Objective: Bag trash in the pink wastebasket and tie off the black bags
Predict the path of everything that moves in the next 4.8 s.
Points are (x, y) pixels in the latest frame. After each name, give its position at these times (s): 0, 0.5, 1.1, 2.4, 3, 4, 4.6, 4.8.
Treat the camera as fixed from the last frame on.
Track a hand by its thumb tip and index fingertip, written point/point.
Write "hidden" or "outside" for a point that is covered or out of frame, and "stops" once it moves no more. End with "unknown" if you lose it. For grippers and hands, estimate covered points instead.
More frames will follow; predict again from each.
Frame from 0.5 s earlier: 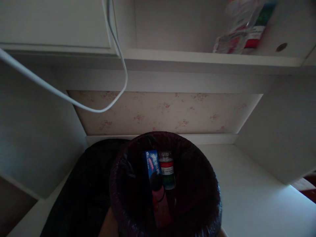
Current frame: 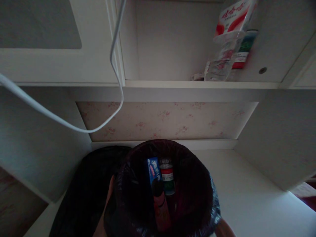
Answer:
black trash bag: hidden (164, 188) (164, 186) (163, 182) (161, 180) (164, 173) (162, 172) (161, 169)
pink plastic wastebasket: hidden (166, 193) (157, 224) stops

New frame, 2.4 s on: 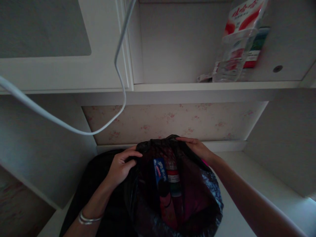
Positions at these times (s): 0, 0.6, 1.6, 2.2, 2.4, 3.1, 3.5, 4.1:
black trash bag: (172, 188) (171, 185) (176, 180) (172, 178) (171, 175) (169, 184) (169, 182) (165, 186)
left hand: (136, 161)/(141, 157) (113, 180)/(111, 168) (101, 205)/(99, 211) (128, 182)/(115, 147) (112, 162)/(107, 155) (136, 166)/(133, 158) (107, 163)/(103, 159) (146, 179)/(149, 172)
right hand: (180, 143)/(175, 139) (219, 162)/(209, 154) (243, 162)/(236, 157) (214, 165)/(212, 139) (225, 149)/(230, 149) (198, 175)/(190, 156) (214, 146)/(216, 136) (164, 192)/(163, 172)

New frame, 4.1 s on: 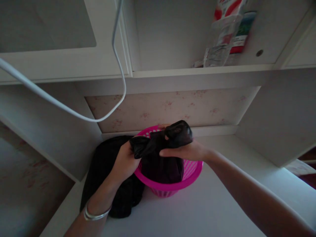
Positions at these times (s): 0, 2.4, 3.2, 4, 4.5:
black trash bag: (162, 155) (174, 211) (165, 194) (165, 191) (163, 195)
left hand: (147, 149)/(149, 144) (168, 212)/(158, 169) (114, 157)/(108, 146) (114, 158)/(107, 155) (90, 154)/(89, 152)
right hand: (160, 155)/(159, 143) (171, 198)/(168, 199) (231, 170)/(235, 162) (213, 165)/(209, 161) unknown

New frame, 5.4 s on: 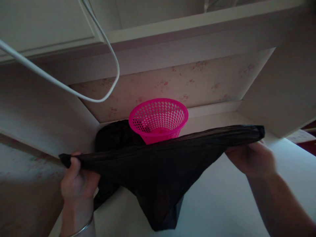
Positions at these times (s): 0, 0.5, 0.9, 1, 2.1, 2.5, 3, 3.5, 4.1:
black trash bag: (160, 176) (166, 179) (165, 179) (165, 176) (170, 198) (171, 198) (167, 200) (167, 197) (168, 196)
left hand: (75, 156)/(78, 154) (45, 167)/(61, 149) (92, 163)/(91, 152) (76, 155)/(79, 151) (147, 154)/(152, 158) (155, 157)/(149, 154) (174, 186)/(173, 177) (171, 179)/(172, 172) (171, 190)/(176, 195)
right hand: (240, 135)/(236, 132) (273, 135)/(257, 116) (261, 131)/(252, 128) (266, 122)/(263, 122) (178, 166)/(174, 170) (182, 166)/(174, 157) (162, 173)/(157, 172) (174, 175)/(163, 166) (175, 149)/(178, 160)

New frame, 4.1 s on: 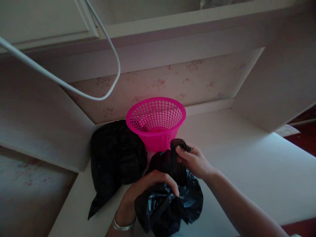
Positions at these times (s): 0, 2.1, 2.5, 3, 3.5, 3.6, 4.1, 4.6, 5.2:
black trash bag: (170, 194) (173, 198) (177, 201) (178, 202) (181, 193) (178, 195) (176, 209) (174, 202) (179, 201)
left hand: (173, 189)/(178, 193) (172, 171)/(175, 162) (175, 178)/(184, 169) (171, 179)/(179, 167) (170, 214)/(178, 202) (169, 222)/(174, 210) (180, 176)/(183, 174) (169, 171)/(182, 167) (178, 173)/(179, 158)
right hand: (175, 147)/(178, 158) (176, 169)/(171, 158) (184, 167)/(180, 169) (182, 178)/(169, 165) (190, 147)/(190, 145) (190, 146)/(190, 145) (182, 178)/(168, 162) (166, 184)/(163, 173) (178, 177)/(174, 185)

